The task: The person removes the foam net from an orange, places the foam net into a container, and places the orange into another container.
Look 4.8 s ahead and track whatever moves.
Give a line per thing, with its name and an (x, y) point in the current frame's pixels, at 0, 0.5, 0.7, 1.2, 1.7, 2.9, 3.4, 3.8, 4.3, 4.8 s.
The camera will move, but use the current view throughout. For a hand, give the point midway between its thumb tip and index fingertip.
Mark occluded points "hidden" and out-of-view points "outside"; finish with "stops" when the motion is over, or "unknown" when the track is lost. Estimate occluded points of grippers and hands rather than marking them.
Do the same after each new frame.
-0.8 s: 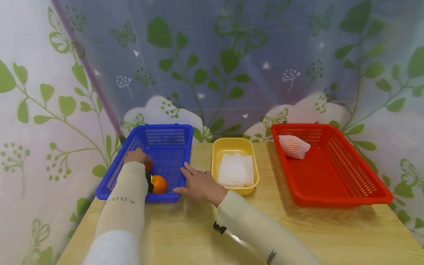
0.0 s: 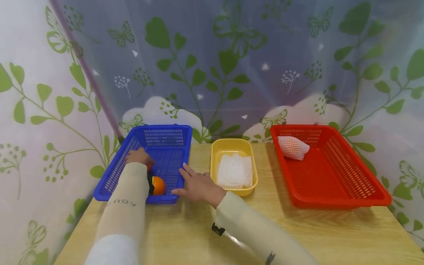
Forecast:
left hand: (150, 155) (152, 151) (152, 152) (155, 149) (161, 145) (235, 146) (282, 171) (295, 184) (295, 184) (297, 190)
right hand: (178, 177) (178, 177) (179, 177) (181, 178) (182, 179) (263, 159) (294, 140) (291, 136) (283, 139) (282, 145)

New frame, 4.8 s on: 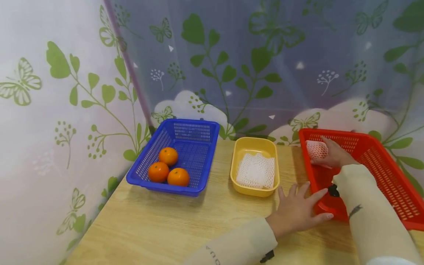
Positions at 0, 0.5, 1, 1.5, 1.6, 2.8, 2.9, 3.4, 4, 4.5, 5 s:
orange: (318, 151) (317, 151) (317, 153) (319, 155) (319, 155) (324, 153) (323, 154) (317, 159) (299, 160) (278, 172) (261, 195)
white foam net: (318, 152) (317, 152) (317, 153) (319, 155) (319, 156) (324, 156) (323, 156) (317, 163) (298, 163) (277, 174) (260, 196)
left hand: (324, 199) (322, 198) (320, 197) (320, 196) (320, 196) (319, 195) (320, 195) (309, 177) (281, 160) (271, 165) (258, 189)
right hand: (310, 149) (310, 151) (313, 154) (315, 155) (315, 155) (322, 152) (322, 152) (318, 157) (301, 158) (282, 169) (263, 191)

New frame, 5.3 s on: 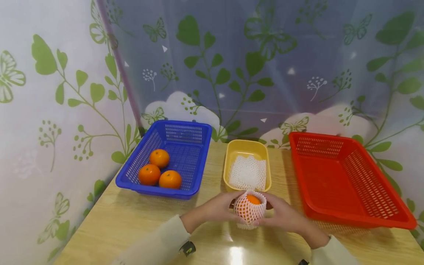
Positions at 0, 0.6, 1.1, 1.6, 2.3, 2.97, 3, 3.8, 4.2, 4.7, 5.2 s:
orange: (250, 207) (249, 218) stops
white foam net: (250, 209) (249, 221) (248, 219) (248, 221) (250, 219) stops
right hand: (249, 203) (246, 210) (249, 203) (247, 204) (250, 202) (246, 208) (246, 208) (249, 206) (249, 203) (247, 212) (247, 212)

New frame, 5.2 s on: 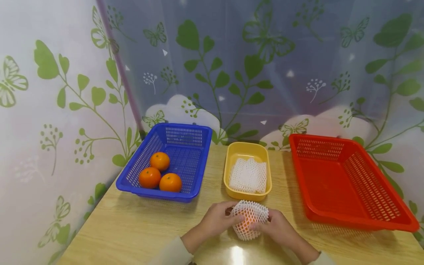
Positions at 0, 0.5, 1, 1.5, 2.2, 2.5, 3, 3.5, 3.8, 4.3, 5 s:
white foam net: (250, 219) (250, 219) (250, 220) (249, 218) (251, 218) (250, 216) (250, 216) (251, 215) (252, 214) (253, 211) (252, 207)

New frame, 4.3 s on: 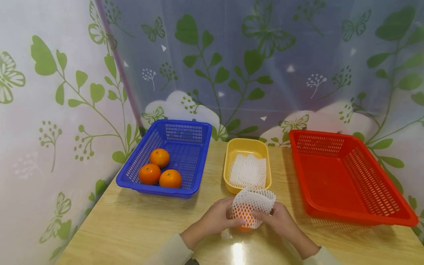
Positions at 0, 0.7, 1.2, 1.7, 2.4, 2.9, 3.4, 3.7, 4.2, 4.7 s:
white foam net: (252, 207) (251, 203) (251, 202) (251, 202) (251, 201) (251, 200) (251, 200) (251, 199) stops
left hand: (245, 208) (238, 202) (243, 204) (243, 204) (241, 204) stops

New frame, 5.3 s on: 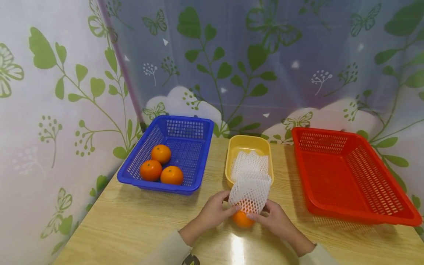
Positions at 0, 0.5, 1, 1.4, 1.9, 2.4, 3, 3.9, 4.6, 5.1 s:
orange: (244, 215) (244, 215) (245, 217) (245, 216) (245, 216) (245, 217) (245, 217) (248, 221) stops
white foam net: (250, 193) (250, 191) (252, 189) (255, 182) (259, 163) (250, 161) stops
left hand: (238, 199) (242, 199) (243, 205) (242, 205) (243, 208) (243, 208) (243, 208) (247, 214) (248, 216) (246, 213)
right hand: (247, 204) (247, 204) (248, 198) (250, 190) (255, 176) (255, 170) (253, 163) (240, 171) (237, 173) (240, 169)

